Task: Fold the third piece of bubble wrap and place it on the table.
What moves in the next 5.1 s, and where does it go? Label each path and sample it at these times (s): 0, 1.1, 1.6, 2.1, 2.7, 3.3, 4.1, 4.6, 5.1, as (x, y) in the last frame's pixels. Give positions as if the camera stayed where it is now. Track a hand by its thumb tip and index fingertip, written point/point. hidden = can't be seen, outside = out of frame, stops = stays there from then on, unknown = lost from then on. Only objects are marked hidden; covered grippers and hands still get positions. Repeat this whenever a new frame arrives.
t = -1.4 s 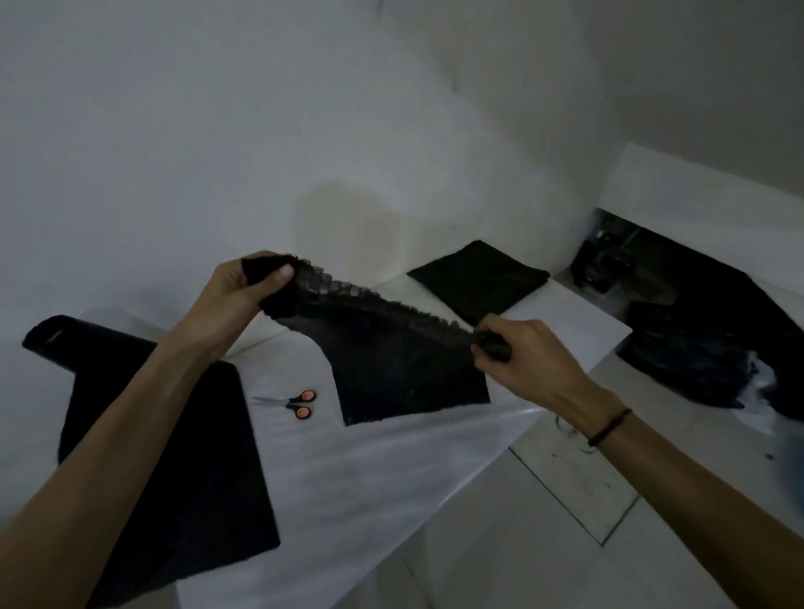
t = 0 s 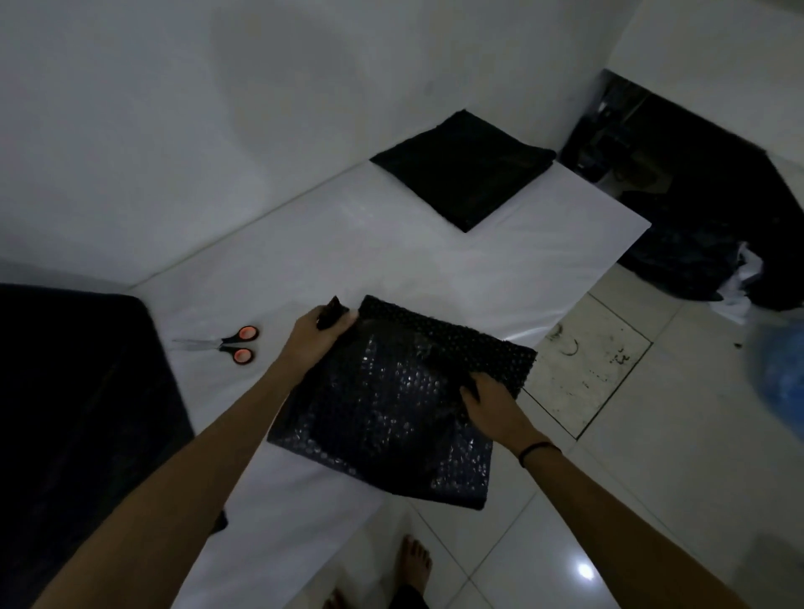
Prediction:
black bubble wrap sheet: (400, 402) (403, 339) (398, 333) (403, 325) (400, 311) (402, 313) (438, 202) (463, 160) (469, 166)
left hand: (353, 308)/(352, 320) (339, 361)/(331, 326) (323, 332)/(315, 337) (329, 332)/(318, 332) (333, 317)/(305, 305) (358, 350)/(318, 334) (376, 215)/(373, 217) (424, 172)/(419, 174) (442, 182)/(421, 184)
right hand: (464, 383)/(465, 385) (450, 292)/(446, 289) (463, 291)/(470, 290) (478, 305)/(481, 312) (456, 300)/(472, 278) (468, 324)/(493, 308) (520, 169)/(523, 176) (521, 126)/(526, 131) (514, 151)/(524, 145)

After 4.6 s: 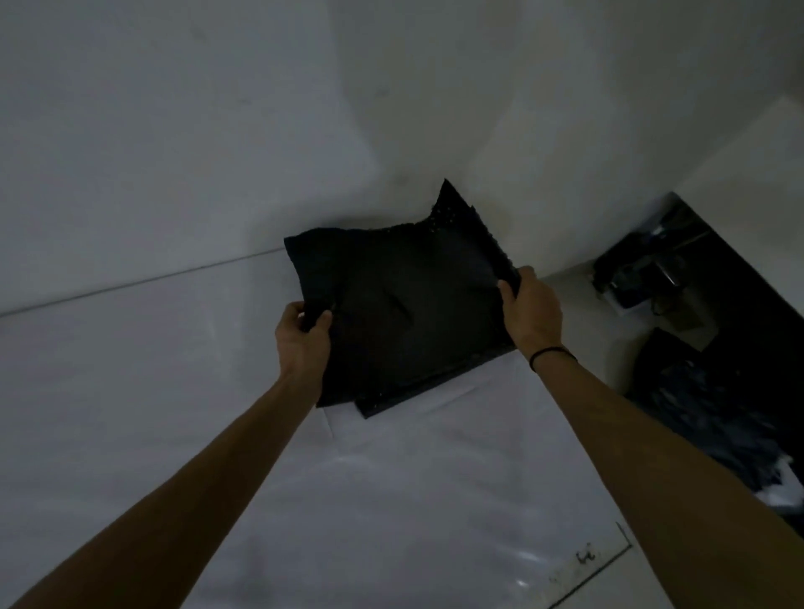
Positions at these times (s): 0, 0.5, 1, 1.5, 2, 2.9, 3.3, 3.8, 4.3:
black bubble wrap sheet: (402, 301) (421, 300) (434, 281) (425, 284) (425, 284) (419, 287) (416, 290) (421, 290) (413, 287)
left hand: (328, 309)/(323, 306) (366, 319)/(340, 309) (432, 362)/(404, 308) (421, 372)/(420, 354) (417, 375)/(409, 364) (415, 341)/(394, 300) (419, 375)/(403, 326) (410, 372)/(413, 352) (418, 370)/(416, 340)
right hand: (506, 276)/(515, 282) (496, 298)/(517, 287) (518, 294)/(533, 273) (498, 340)/(490, 320) (496, 333)/(492, 322) (435, 315)/(439, 281) (439, 324)/(446, 288) (528, 294)/(528, 299) (508, 306)/(515, 292)

